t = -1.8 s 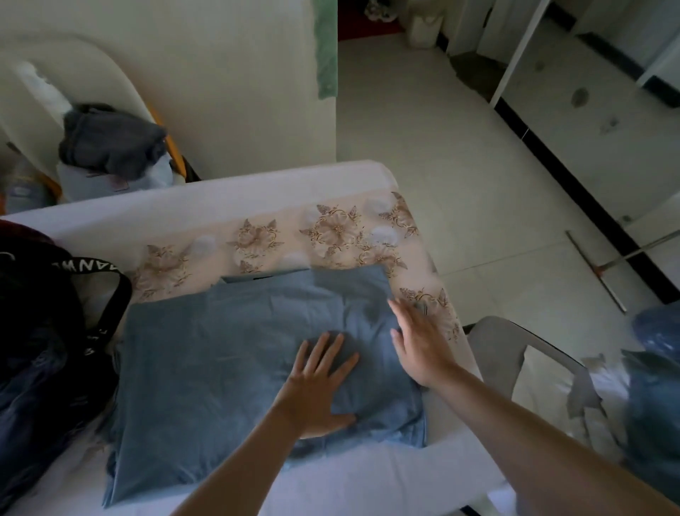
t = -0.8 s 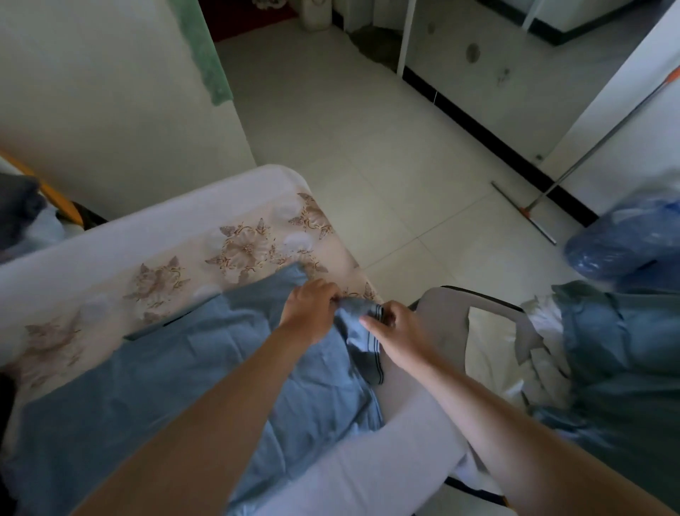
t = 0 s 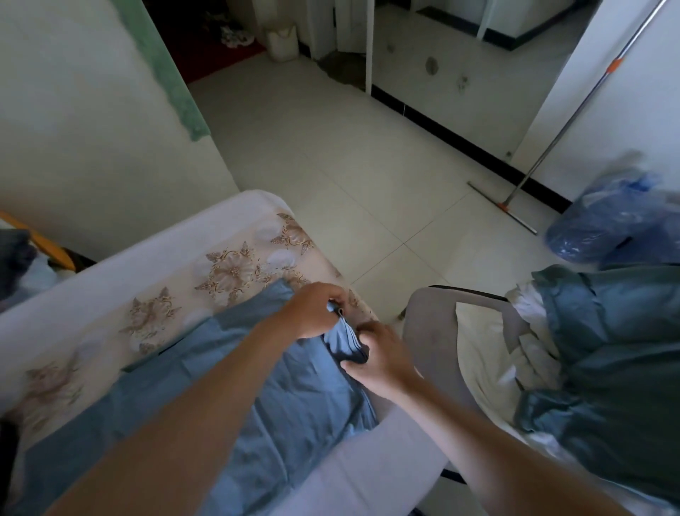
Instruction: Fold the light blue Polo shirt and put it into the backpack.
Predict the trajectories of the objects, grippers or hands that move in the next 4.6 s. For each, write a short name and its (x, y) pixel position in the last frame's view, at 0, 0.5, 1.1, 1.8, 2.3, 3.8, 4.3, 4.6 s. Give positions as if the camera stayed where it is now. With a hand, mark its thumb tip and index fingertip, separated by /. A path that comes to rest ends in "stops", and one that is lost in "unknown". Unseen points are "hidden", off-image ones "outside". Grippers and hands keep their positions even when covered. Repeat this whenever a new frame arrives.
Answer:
light blue polo shirt with striped cuffs: (218, 402) (179, 431) (186, 420) (143, 495) (148, 487) (135, 490) (123, 509) (128, 506)
left hand: (327, 314)/(344, 315) (265, 355)/(279, 351) (302, 338)/(336, 320) (156, 452)/(194, 418) (186, 385)/(178, 392) outside outside outside
right hand: (348, 359)/(361, 354) (301, 396)/(312, 391) (321, 396)/(333, 345) outside/(215, 501) (243, 488)/(230, 431) (237, 514)/(189, 478) outside outside

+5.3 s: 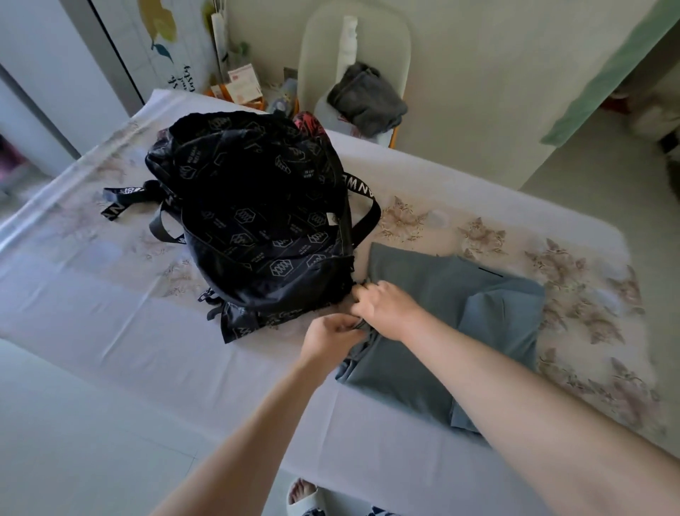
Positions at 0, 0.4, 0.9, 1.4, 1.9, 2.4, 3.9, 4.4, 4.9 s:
light blue polo shirt with striped cuffs: (446, 335) (466, 342) (471, 346) (466, 345) (509, 353) (497, 344) (496, 331) (500, 342) (495, 340)
left hand: (365, 334)/(364, 327) (409, 367)/(413, 358) (363, 375)/(386, 378) (374, 364)/(368, 354) (506, 396)/(493, 388) (468, 430)/(480, 378) (437, 321)/(424, 314) (428, 326)/(419, 308) (470, 329)/(469, 296)
right hand: (373, 308)/(358, 312) (479, 338)/(462, 325) (425, 322)/(420, 295) (407, 292)/(379, 285) (536, 310)/(523, 299) (493, 396)/(494, 358) (547, 378)/(582, 386) (576, 434)/(573, 430) (528, 383)/(548, 352)

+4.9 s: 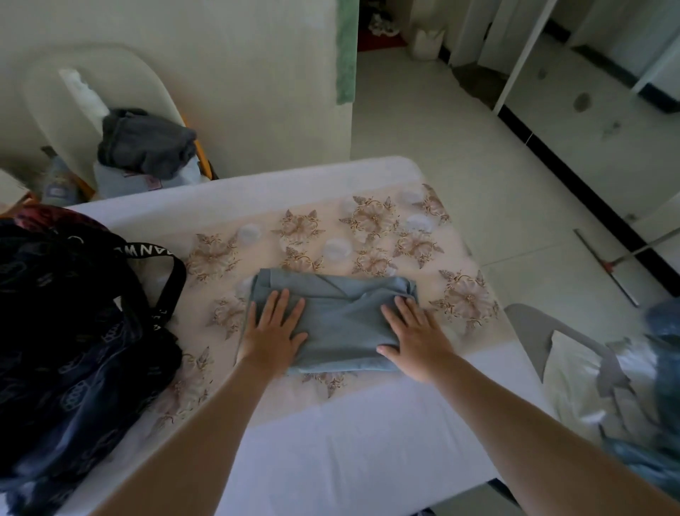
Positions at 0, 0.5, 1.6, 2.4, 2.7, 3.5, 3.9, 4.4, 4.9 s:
light blue polo shirt with striped cuffs: (336, 322) (329, 323) (326, 333) (332, 325) (329, 317) (335, 335) (336, 330) (326, 334) (305, 353)
left hand: (306, 329)/(298, 296) (334, 372)/(339, 338) (328, 468)/(324, 400) (342, 384)/(344, 346) (340, 377)/(331, 327) (290, 327)/(291, 312) (332, 334)/(324, 302) (323, 313)/(282, 302) (278, 348)/(284, 333)
right hand: (378, 343)/(384, 303) (372, 333)/(363, 297) (376, 412)/(353, 387) (362, 316)/(370, 322) (338, 369)/(335, 325) (367, 312)/(371, 308) (347, 332)/(346, 300) (344, 325)/(341, 294) (297, 355)/(289, 323)

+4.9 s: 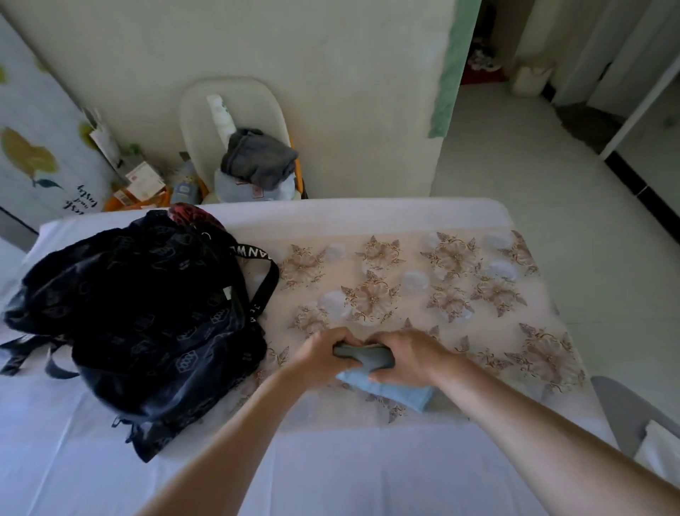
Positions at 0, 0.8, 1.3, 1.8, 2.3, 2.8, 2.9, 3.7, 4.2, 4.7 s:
light blue polo shirt with striped cuffs: (377, 375) (172, 346) (188, 330) (207, 323) (204, 322) (192, 287) (191, 288) (187, 267) hidden hidden
black patterned backpack: (143, 319) (143, 319) (143, 319) (167, 326) (161, 323) (165, 320) (165, 321) (162, 314) (167, 317) (153, 316)
left hand: (354, 364)/(362, 351) (131, 338)/(121, 309) (157, 320)/(169, 296) (116, 221)/(122, 225) (123, 237)/(135, 227) (136, 222)/(144, 222) (138, 223)/(145, 224) (139, 219)/(145, 218) (133, 256)/(136, 226) (146, 267)/(151, 242)
right hand: (371, 374)/(365, 343) (169, 314)/(193, 306) (206, 301)/(212, 286) (173, 313)/(192, 280) (144, 309)/(157, 278) (177, 308)/(171, 265) (170, 301)/(180, 261) (176, 302)/(183, 266) (166, 263)/(154, 232) (178, 275)/(184, 249)

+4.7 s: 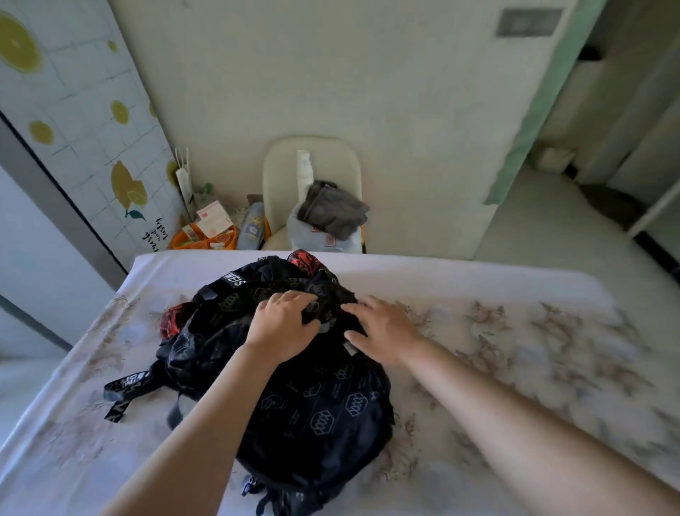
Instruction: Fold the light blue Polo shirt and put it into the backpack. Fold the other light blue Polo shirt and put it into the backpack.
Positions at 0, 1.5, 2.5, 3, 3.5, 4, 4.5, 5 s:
light blue polo shirt with dark buttons: hidden outside outside outside outside (658, 450) (628, 410) (625, 397)
black patterned backpack: (287, 367) hidden hidden hidden (347, 363) stops
left hand: (318, 320)/(315, 293) outside outside outside (561, 428)/(571, 404) (587, 470)/(588, 440) (587, 368)/(605, 359) (560, 384)/(550, 369)

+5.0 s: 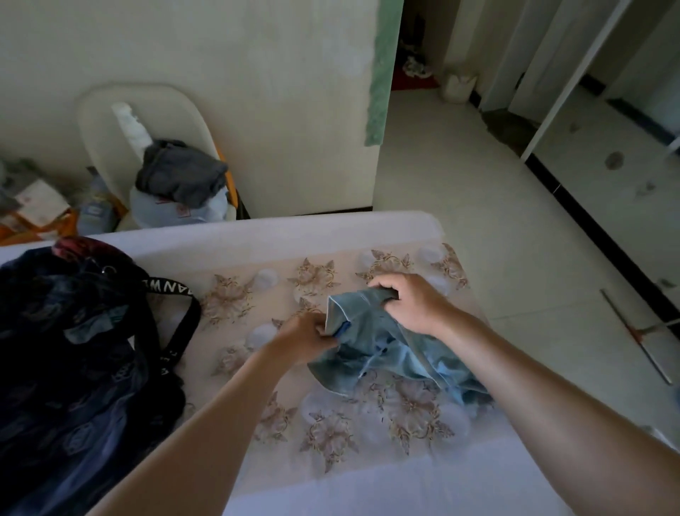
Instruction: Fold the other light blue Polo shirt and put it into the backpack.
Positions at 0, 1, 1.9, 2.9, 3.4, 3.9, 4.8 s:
light blue polo shirt with dark buttons: (388, 346) (79, 311) (260, 400) (297, 385) (289, 391) (283, 379) (306, 350)

